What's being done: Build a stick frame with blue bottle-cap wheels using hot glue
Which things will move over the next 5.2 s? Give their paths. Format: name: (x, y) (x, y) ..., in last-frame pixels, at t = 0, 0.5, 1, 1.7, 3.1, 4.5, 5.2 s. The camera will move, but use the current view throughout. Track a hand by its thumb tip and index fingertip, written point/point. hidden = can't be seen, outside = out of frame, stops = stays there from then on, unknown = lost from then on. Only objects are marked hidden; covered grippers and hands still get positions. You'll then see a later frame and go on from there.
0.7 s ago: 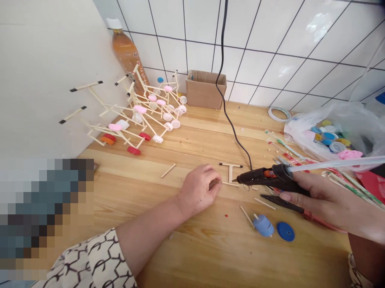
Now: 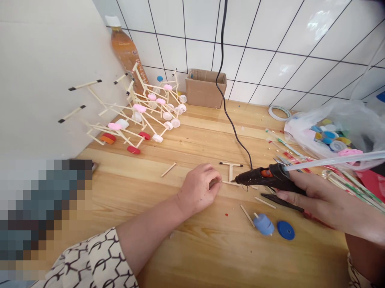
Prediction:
black hot glue gun: (269, 178) (271, 178) (271, 179) (271, 178) (293, 152) (251, 65) (227, 111)
left hand: (218, 182)/(220, 185) (217, 182)/(220, 185) (219, 182)/(223, 184) (221, 181)/(223, 184) (220, 181)/(223, 184) (219, 180)/(221, 182) (211, 166)/(213, 151)
right hand: (275, 192)/(274, 194) (277, 191)/(277, 191) (277, 193)/(270, 187) (278, 192)/(276, 191) (299, 168)/(294, 173) (246, 76)/(242, 81) (222, 111)/(223, 111)

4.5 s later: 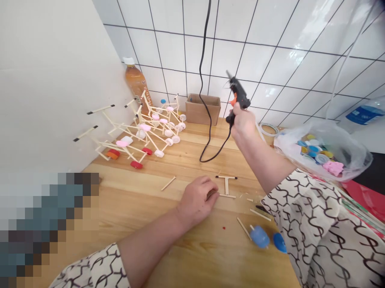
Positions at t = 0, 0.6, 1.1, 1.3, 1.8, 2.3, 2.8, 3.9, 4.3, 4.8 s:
black hot glue gun: (238, 94) (222, 128) (221, 132) (221, 132) (222, 133) (232, 133) (236, 136) stops
left hand: (216, 192)/(218, 194) (208, 179)/(209, 165) (203, 176)/(205, 166) (203, 176)/(205, 168) (207, 176)/(208, 168) (206, 175)/(205, 165) (204, 176)/(207, 171) (234, 232)/(231, 238) (238, 234)/(233, 241) (238, 233)/(232, 239)
right hand: (235, 101)/(232, 105) (217, 128)/(218, 128) (219, 136)/(221, 134) (219, 140)/(222, 139) (224, 140)/(230, 135) (230, 142)/(237, 139) (270, 207)/(266, 200) (264, 221)/(260, 225) (266, 242)/(254, 232) (266, 243)/(250, 238)

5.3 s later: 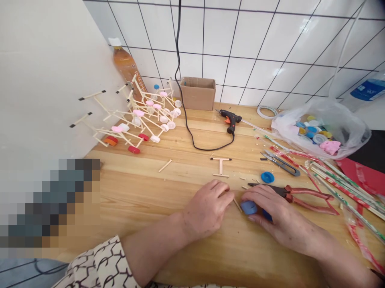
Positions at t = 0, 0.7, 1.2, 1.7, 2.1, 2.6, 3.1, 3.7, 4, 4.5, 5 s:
short wooden stick: (236, 204) (233, 211) (233, 214) (221, 191) (214, 182) (212, 183) (212, 184) (212, 184) (212, 184) (212, 182) (223, 194)
short wooden stick: (165, 166) (165, 166) (165, 166) (165, 166) (165, 166) (165, 166) (173, 165) (183, 165) (233, 211) (233, 213) (232, 215)
light blue bottle-cap wheel with axle: (249, 207) (250, 205) (249, 200) (249, 201) (249, 200) stops
left hand: (227, 204)/(234, 201) (226, 208)/(224, 211) (222, 212)/(221, 216) (215, 200)/(217, 204) (210, 189)/(212, 193) (209, 192)/(209, 189) (189, 171)/(190, 172) (181, 167)/(181, 171) (228, 212)/(228, 219) (214, 187)/(210, 186) (215, 197)/(215, 202)
right hand: (253, 211)/(240, 205) (254, 211)/(245, 204) (251, 207)/(246, 200) (249, 207)/(249, 203) (249, 207)/(248, 201) (249, 206)/(248, 199) (251, 207)/(251, 200) (251, 214)/(250, 203) (232, 225)/(231, 230) (240, 217)/(228, 213) (236, 214)/(232, 225)

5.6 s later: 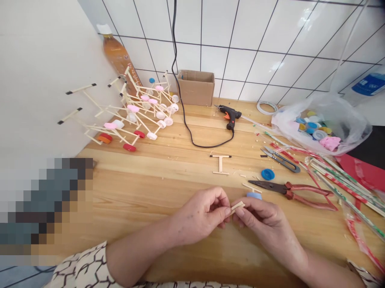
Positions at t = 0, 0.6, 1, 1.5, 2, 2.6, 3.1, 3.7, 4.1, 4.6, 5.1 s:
short wooden stick: (235, 206) (236, 206) (237, 206) (237, 206) (235, 206) (224, 192) (226, 191) (212, 181) (212, 181) (215, 181) (216, 180)
short wooden stick: (236, 210) (230, 217) (233, 216) (239, 207) (237, 208) (226, 192) (228, 191) (227, 185) (230, 185) (230, 181) (230, 180)
left hand: (232, 211)/(229, 213) (225, 200)/(225, 205) (226, 206)/(229, 209) (232, 210)/(232, 219) (232, 215)/(229, 221) (221, 198)/(219, 207) (225, 199)/(222, 208) (212, 186)/(206, 194) (209, 190)/(207, 193) (211, 190)/(208, 196) (211, 194)/(215, 200)
right hand: (236, 210)/(232, 221) (235, 220)/(232, 230) (234, 215)/(233, 230) (232, 207)/(233, 213) (230, 207)/(233, 215) (255, 184)/(251, 178) (225, 190)/(228, 198) (233, 185)/(235, 187) (237, 189)/(241, 197) (235, 186)/(240, 194) (234, 184)/(239, 193)

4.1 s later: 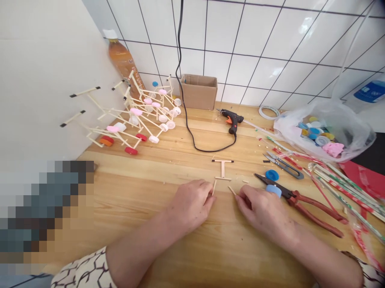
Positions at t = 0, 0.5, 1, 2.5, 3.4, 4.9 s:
left hand: (211, 196)/(209, 199) (213, 196)/(210, 203) (213, 200)/(218, 206) (211, 196)/(215, 202) (213, 197)/(213, 203) (212, 190)/(213, 196)
right hand: (240, 196)/(243, 203) (237, 192)/(242, 201) (236, 190)/(242, 199) stops

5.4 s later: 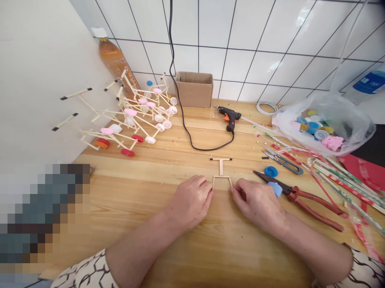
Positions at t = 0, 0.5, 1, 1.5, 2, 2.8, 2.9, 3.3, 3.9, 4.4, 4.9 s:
right hand: (235, 188)/(240, 196) (235, 188)/(240, 196) (235, 188)/(240, 196) (239, 197)/(243, 199) (238, 196)/(240, 200) (234, 191)/(239, 197) stops

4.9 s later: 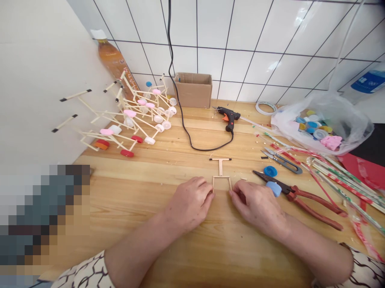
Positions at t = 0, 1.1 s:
left hand: (211, 192)/(213, 196) (203, 183)/(206, 188)
right hand: (233, 191)/(238, 197) (249, 177)/(244, 179)

